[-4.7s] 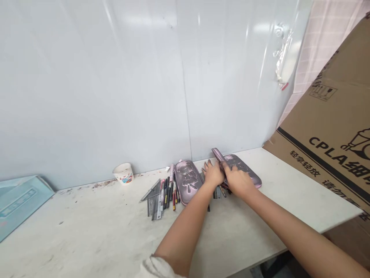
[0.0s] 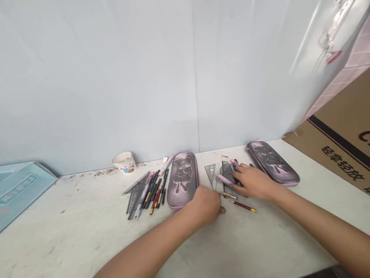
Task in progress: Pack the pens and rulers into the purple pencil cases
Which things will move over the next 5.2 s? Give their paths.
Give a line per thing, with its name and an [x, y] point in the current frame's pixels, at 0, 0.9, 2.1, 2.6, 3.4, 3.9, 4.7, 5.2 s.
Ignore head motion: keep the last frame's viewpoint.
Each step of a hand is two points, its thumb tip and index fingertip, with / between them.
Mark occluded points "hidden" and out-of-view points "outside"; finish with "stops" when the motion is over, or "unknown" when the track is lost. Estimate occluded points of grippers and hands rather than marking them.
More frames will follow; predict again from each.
bunch of pens and rulers: [229, 176] [240, 170] stops
red pencil with gold end: [243, 205] [246, 198] [241, 201] stops
thick pink marker: [225, 180] [219, 164] [220, 164] [220, 164] [220, 164] [220, 164] hidden hidden
slim pale pink pen: hidden hidden [264, 178] [279, 185] [248, 181] [248, 177] [265, 176] [264, 175]
left hand: [227, 207]/[218, 201] [207, 148]/[211, 151] [254, 178]/[253, 178] [263, 186]/[257, 192] [236, 184]/[234, 185] [236, 179]/[232, 179] [235, 175]/[230, 180] [247, 176]/[244, 184]
right hand: [232, 182]/[236, 180] [250, 210]/[251, 211] [283, 176]/[279, 185] [299, 193]/[289, 188] [265, 184]/[263, 191] [260, 179]/[256, 179] [280, 180]/[271, 176] [285, 180]/[277, 175]

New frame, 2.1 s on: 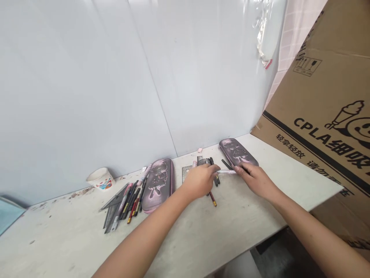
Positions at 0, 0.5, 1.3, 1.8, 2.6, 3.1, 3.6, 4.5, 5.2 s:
bunch of pens and rulers: [204, 165] [204, 165] [204, 165] [204, 165] [204, 165] [204, 165] [204, 165] [210, 171] [208, 170]
slim pale pink pen: [226, 171] [235, 176] [213, 177] [215, 173] [230, 170] [226, 169] [223, 172] [214, 169] hidden
left hand: [216, 173]/[218, 173] [221, 179]/[219, 185] [201, 182]/[202, 183] [202, 177]/[202, 178] [202, 174]/[201, 179] [211, 173]/[211, 181] [210, 177]/[210, 176] [214, 181]/[205, 161] unknown
right hand: [236, 168]/[237, 176] [244, 179]/[240, 177] [223, 177]/[225, 183] [220, 174]/[220, 174] [240, 171]/[234, 169] [238, 170]/[234, 167] [235, 174]/[235, 172] [244, 168]/[245, 173] [237, 173]/[235, 161]

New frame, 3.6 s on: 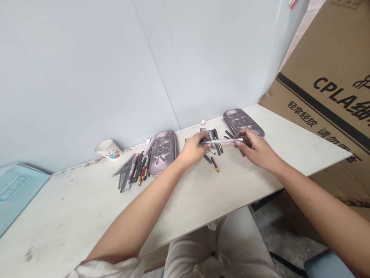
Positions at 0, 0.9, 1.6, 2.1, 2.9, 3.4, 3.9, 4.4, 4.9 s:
purple pencil case: [243, 124] [242, 124] [233, 126] [235, 132] stops
purple pencil case: [163, 153] [163, 153] [163, 153] [163, 152] [153, 141] [158, 148] [155, 147] [164, 152] [156, 143]
red pencil with gold end: [214, 164] [214, 164] hidden hidden [229, 156] stops
slim pale pink pen: [223, 141] [214, 139] hidden hidden hidden hidden hidden hidden hidden
left hand: [210, 146]/[209, 145] [213, 150]/[205, 132] unknown
right hand: [235, 141]/[236, 140] [246, 136]/[246, 142] [237, 143]/[236, 131] [208, 150]/[205, 144] [167, 168]/[170, 152] [173, 156]/[179, 150] [186, 148]/[184, 149] [195, 137]/[192, 139] [181, 151]/[183, 156]

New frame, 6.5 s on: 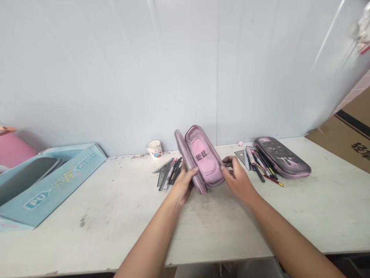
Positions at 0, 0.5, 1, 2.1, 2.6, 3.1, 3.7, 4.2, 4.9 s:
purple pencil case: [199, 158] [215, 166] [227, 168] [231, 169] stops
thick pink marker: hidden hidden [186, 155] [189, 162] [161, 180] [139, 181] [148, 182] [155, 174] [168, 178]
left hand: [198, 168]/[194, 158] [197, 170]/[195, 159] [200, 175]/[203, 167] [186, 155]/[189, 163] [161, 163]/[163, 177] [123, 166]/[132, 170] [138, 166]/[147, 170] [158, 172]/[161, 169] [170, 182]/[174, 171]
right hand: [222, 169]/[223, 164] [245, 173]/[242, 163] [260, 172]/[255, 164] [184, 149]/[185, 159] [159, 166]/[156, 165] [149, 178]/[148, 173] [175, 188]/[180, 173] [175, 176]/[177, 169] [171, 177]/[169, 176]

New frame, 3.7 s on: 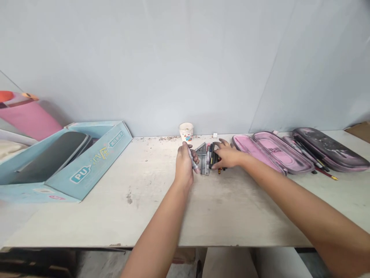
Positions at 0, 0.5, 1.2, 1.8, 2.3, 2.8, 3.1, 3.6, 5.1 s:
thick pink marker: [192, 159] [201, 152] [214, 156] [169, 151] [213, 150] [256, 153] [255, 154] [249, 159] [231, 161]
left hand: [185, 141]/[192, 146] [206, 149]/[206, 147] [219, 160]/[222, 149] [167, 144]/[164, 144] [219, 151]/[217, 150] [260, 158]/[257, 152] [258, 159]/[257, 157] [252, 162]/[251, 155] [222, 145]/[232, 147]
right hand: [213, 168]/[213, 154] [225, 154]/[227, 148] [225, 155]/[219, 154] [182, 172]/[181, 169] [251, 153]/[245, 151] [266, 149]/[260, 146] [264, 150]/[260, 147] [256, 158]/[252, 156] [240, 180]/[236, 171]

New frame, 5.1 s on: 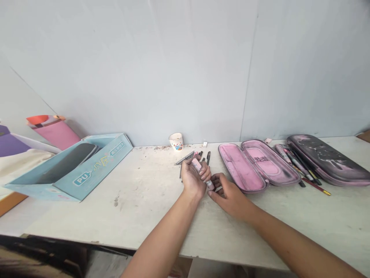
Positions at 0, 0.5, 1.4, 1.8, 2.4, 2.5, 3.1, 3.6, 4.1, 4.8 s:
purple pencil case: [258, 164] [256, 158] [251, 164] [255, 167] stops
thick pink marker: [202, 173] [265, 143] hidden hidden [281, 171] stops
black marker: [208, 158] [208, 158] [208, 158] [207, 159] [205, 160] [205, 156] [260, 153] [273, 164] [273, 166] [274, 171]
gray pen with pink cap: [191, 164] [191, 164] [191, 164] [191, 164] [191, 164] [191, 164] [191, 164] [191, 164] [191, 161] [228, 162]
left hand: [193, 158]/[201, 159] [270, 171]/[262, 158] [257, 189]/[265, 182] [214, 168]/[215, 163] [199, 166]/[196, 164] [198, 162]/[197, 161] [260, 175]/[260, 173] [276, 182]/[269, 172] [194, 165]/[186, 163] [225, 167]/[225, 176]
right hand: [211, 192]/[210, 183] [270, 155]/[269, 151] [262, 168]/[262, 167] [266, 169]/[264, 167] [204, 163]/[205, 163] [207, 162]/[207, 160] [262, 161]/[263, 162] [274, 164]/[278, 162] [263, 163]/[264, 161] [232, 158]/[227, 150]

